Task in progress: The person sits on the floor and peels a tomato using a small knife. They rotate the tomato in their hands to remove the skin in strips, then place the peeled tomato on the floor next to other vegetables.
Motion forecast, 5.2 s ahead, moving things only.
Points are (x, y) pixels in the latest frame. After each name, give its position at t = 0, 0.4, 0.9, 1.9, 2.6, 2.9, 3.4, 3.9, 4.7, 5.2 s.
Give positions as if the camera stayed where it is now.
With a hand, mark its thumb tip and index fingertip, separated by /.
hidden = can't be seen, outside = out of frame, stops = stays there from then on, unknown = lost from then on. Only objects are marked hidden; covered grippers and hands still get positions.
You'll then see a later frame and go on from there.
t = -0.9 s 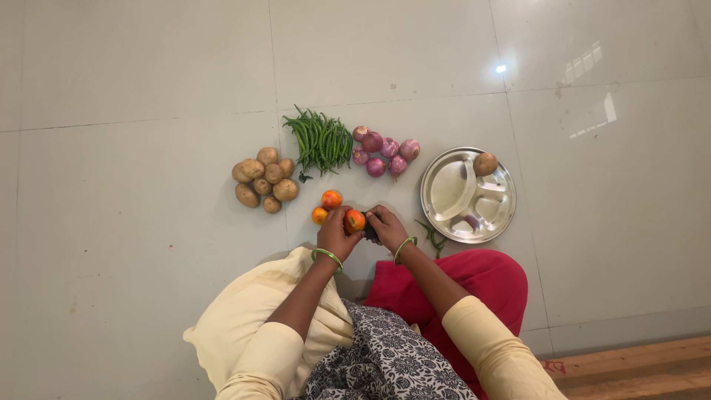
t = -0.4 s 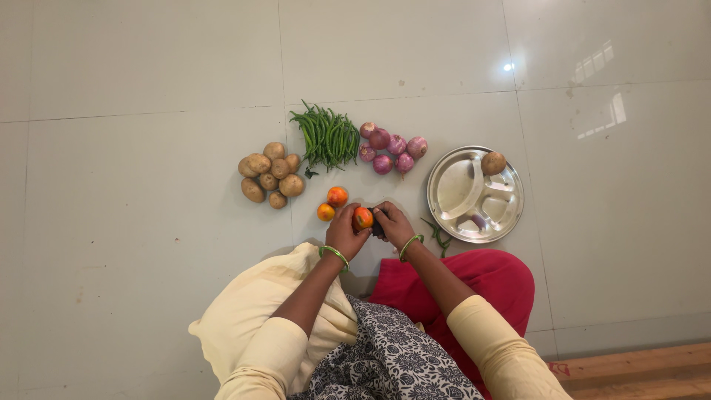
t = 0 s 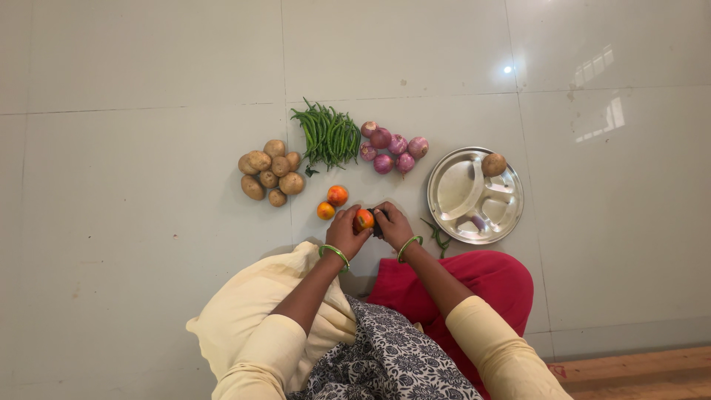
red-orange tomato: (363, 219) (355, 222) (371, 219) (368, 214) (365, 213) (377, 207) (378, 209) (380, 211) (379, 211) (372, 216)
small black cloth: (378, 226) (369, 220) (384, 222) (382, 216) (381, 207) (387, 214) stops
left hand: (371, 231)/(358, 206) (367, 228)/(350, 203) (378, 232)/(361, 203) (375, 227)/(364, 202) (374, 226)/(363, 199) (384, 224)/(363, 184) (457, 376)/(477, 324) (436, 353)/(456, 304) (380, 231)/(370, 200) (378, 230)/(369, 201)
right hand: (375, 210)/(374, 213) (364, 222)/(364, 212) (380, 203)/(377, 209) (378, 200)/(377, 204) (373, 204)/(376, 198) (385, 196)/(379, 193) (386, 198)/(382, 195) (388, 198)/(383, 197) (391, 199)/(384, 198) (384, 204)/(376, 202)

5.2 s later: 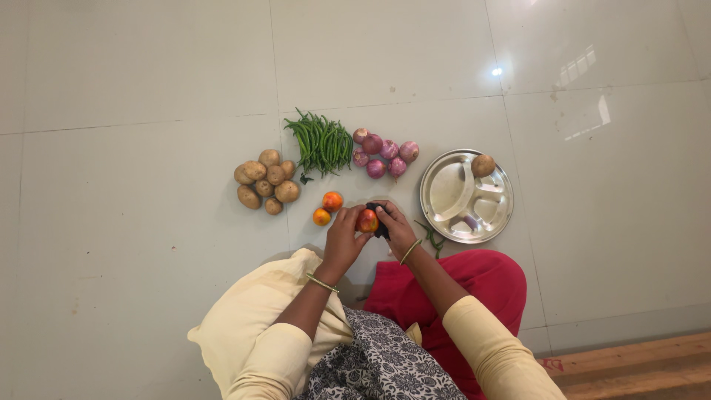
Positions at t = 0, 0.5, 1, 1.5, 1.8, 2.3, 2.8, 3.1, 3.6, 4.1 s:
red-orange tomato: (368, 220) (358, 215) (365, 215) (368, 207) (361, 215) (353, 213) (365, 218) (361, 211) (356, 216) (353, 207)
small black cloth: (380, 222) (379, 218) (379, 222) (378, 198) (377, 218) (372, 212) (369, 207) (374, 213) stops
left hand: (373, 234)/(363, 206) (369, 224)/(353, 209) (371, 232)/(356, 200) (418, 279)/(410, 224) (367, 235)/(353, 200) (365, 222)/(348, 204) (375, 231)/(359, 209) (371, 222)/(354, 201) (366, 226)/(353, 206) (365, 218)/(347, 199)
right hand: (379, 208)/(371, 206) (373, 216)/(369, 207) (381, 208)/(368, 204) (385, 208)/(373, 198) (378, 210)/(368, 200) (367, 212)/(360, 201) (372, 203)/(364, 202) (374, 201)/(365, 200) (363, 213)/(359, 203) (370, 203)/(365, 204)

